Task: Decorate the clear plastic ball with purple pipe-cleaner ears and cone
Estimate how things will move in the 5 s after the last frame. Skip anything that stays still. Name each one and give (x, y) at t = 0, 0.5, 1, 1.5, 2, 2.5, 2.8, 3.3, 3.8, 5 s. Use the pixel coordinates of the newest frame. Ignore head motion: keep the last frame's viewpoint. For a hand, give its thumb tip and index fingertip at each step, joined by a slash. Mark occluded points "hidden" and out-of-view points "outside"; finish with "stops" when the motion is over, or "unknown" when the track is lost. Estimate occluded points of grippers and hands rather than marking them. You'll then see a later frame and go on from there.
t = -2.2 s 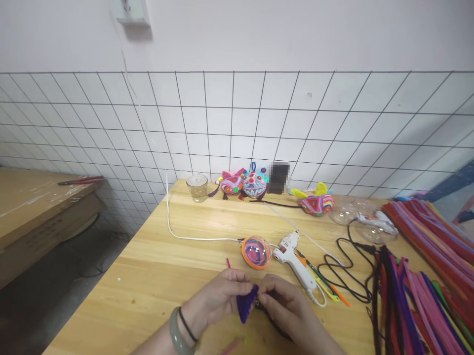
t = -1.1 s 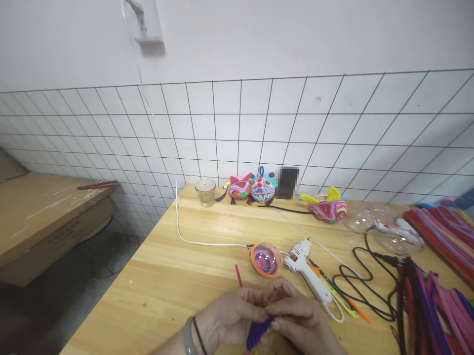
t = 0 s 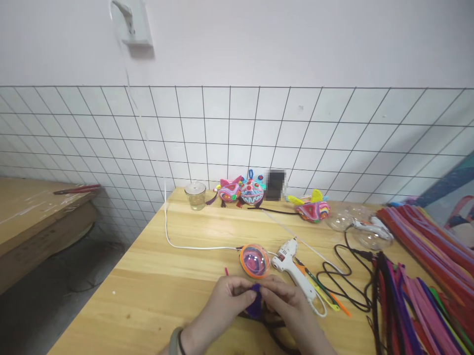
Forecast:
purple pipe-cleaner cone: (254, 304) (253, 303) (253, 301) (251, 302) (255, 304) (252, 302) (252, 299) (250, 299) (251, 299) (249, 329)
left hand: (263, 294)/(264, 298) (260, 289)/(261, 298) (262, 292)/(262, 297) (260, 288)/(259, 293) (264, 299)/(265, 304) (260, 293)/(257, 295) (260, 292)/(256, 292) (257, 286)/(253, 293) (257, 285)/(255, 292) (256, 311)/(256, 314)
right hand: (260, 290)/(254, 293) (259, 287)/(251, 291) (258, 285)/(255, 297) (259, 290)/(253, 293) (263, 283)/(259, 283) (257, 290)/(253, 296) (258, 289)/(257, 299) (257, 293)/(256, 302) (256, 289)/(255, 298) (258, 316)/(260, 316)

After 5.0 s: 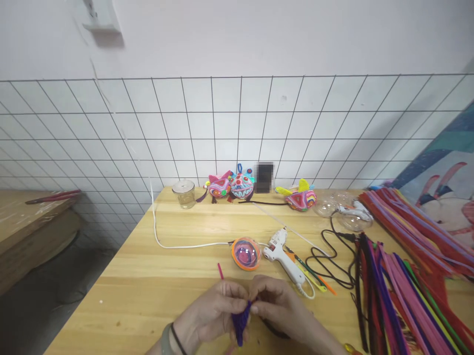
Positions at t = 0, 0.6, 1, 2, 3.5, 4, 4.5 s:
purple pipe-cleaner cone: (241, 321) (238, 330) (241, 316) (241, 296) (222, 268) (218, 266) (227, 278)
black scissors: (273, 327) (273, 327) (273, 327) (273, 327) (256, 306) (261, 308) (243, 301)
left hand: (247, 303)/(248, 306) (250, 316)/(255, 309) (247, 297)/(259, 294) (249, 284)/(246, 287) (223, 253)/(223, 258) (217, 250)/(219, 256) (228, 261)/(229, 267)
right hand: (248, 308)/(251, 307) (250, 315)/(243, 313) (251, 302)/(244, 302) (252, 275)/(252, 291) (273, 311)/(254, 302) (260, 323)/(251, 300) (239, 297)/(234, 272)

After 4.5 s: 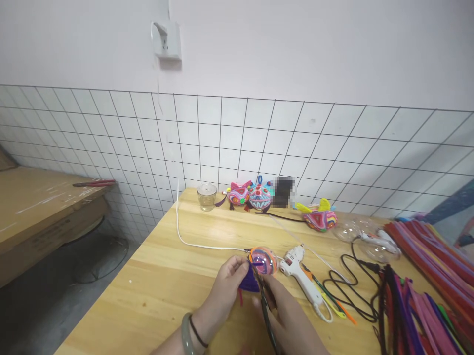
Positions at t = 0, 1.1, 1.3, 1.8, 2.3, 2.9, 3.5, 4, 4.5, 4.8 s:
purple pipe-cleaner cone: (249, 280) (248, 279) (246, 273) (252, 283) (263, 305) (267, 289) stops
black scissors: (264, 304) (264, 302) (277, 315) (294, 332) (305, 324) stops
left hand: (251, 264)/(250, 270) (249, 264)/(249, 270) (246, 260)/(245, 263) (251, 267)/(254, 273) (269, 284)/(269, 276) (271, 290)/(270, 296) (259, 273)/(269, 291) (272, 289)/(269, 280) (272, 289)/(270, 283) (270, 288)/(264, 285)
right hand: (258, 301)/(253, 277) (259, 297)/(251, 282) (271, 311)/(264, 305) outside/(293, 326) (266, 284)/(264, 295) (278, 271)/(276, 289) (280, 276)/(282, 293) (278, 274)/(276, 292) (277, 277)/(280, 297) (276, 276)/(276, 294)

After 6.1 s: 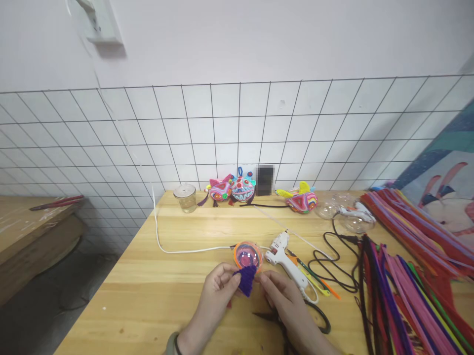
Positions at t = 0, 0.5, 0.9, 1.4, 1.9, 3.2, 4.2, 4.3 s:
purple pipe-cleaner cone: (247, 279) (247, 280) (252, 280) (252, 282) (249, 275) hidden (257, 271) (253, 272)
clear plastic ball with orange band: (247, 256) (247, 256) (247, 256) (247, 256) (247, 256) (242, 264) (251, 292) (251, 292)
left hand: (244, 274)/(240, 274) (244, 276)/(238, 265) (240, 271)/(244, 266) (249, 280)/(248, 276) (246, 277)/(242, 276) (231, 264)/(231, 258) (265, 310)/(258, 272) (264, 310)/(258, 269)
right hand: (259, 274)/(263, 297) (255, 279)/(247, 276) (258, 273)/(259, 288) (257, 274)/(261, 292) (248, 291)/(245, 288) unknown

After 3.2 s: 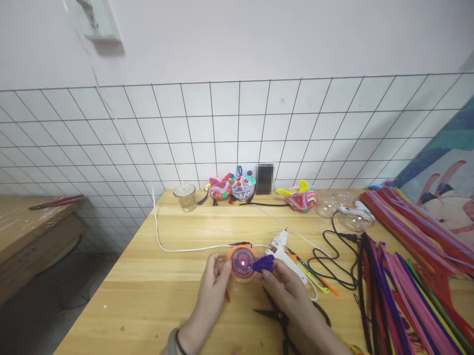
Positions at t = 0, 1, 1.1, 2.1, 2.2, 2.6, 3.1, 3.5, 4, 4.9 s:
purple pipe-cleaner cone: hidden (257, 269) (253, 270) (253, 263) (255, 261) (257, 265) (251, 273) (254, 262) (252, 262) (244, 259)
clear plastic ball with orange band: (242, 262) (251, 290) (251, 289) (253, 287) (253, 287) (251, 286) (251, 292) (251, 289) (251, 288) (250, 285)
left hand: (231, 262)/(231, 257) (265, 308)/(258, 270) (264, 307)/(258, 267) (261, 304)/(248, 256) (259, 303)/(242, 255) (258, 301)/(252, 259) (258, 303)/(261, 270) (262, 306)/(254, 265) (260, 307)/(248, 257) (245, 267)/(250, 265)

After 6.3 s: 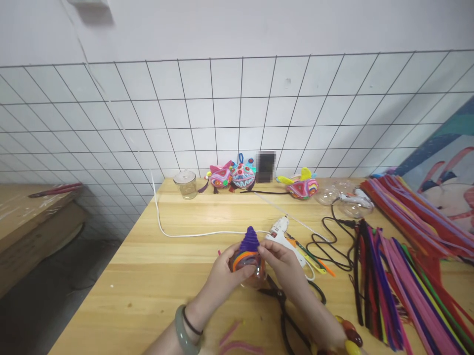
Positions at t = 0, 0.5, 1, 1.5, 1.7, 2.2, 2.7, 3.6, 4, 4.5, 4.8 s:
left hand: (256, 267)/(254, 246) (259, 275)/(253, 245) (259, 273)/(249, 245) (243, 254)/(248, 248) (244, 256)/(250, 256) (246, 259)/(252, 256) (246, 258)/(252, 258) (243, 256)/(251, 255) stops
right hand: (258, 246)/(254, 252) (259, 252)/(257, 256) (261, 253)/(259, 257) (260, 253)/(258, 257) (261, 253)/(257, 256) (262, 255)/(257, 256) (264, 257)/(257, 256) (263, 256)/(256, 250) (261, 255)/(253, 249) (256, 253)/(250, 252) (256, 253)/(250, 249)

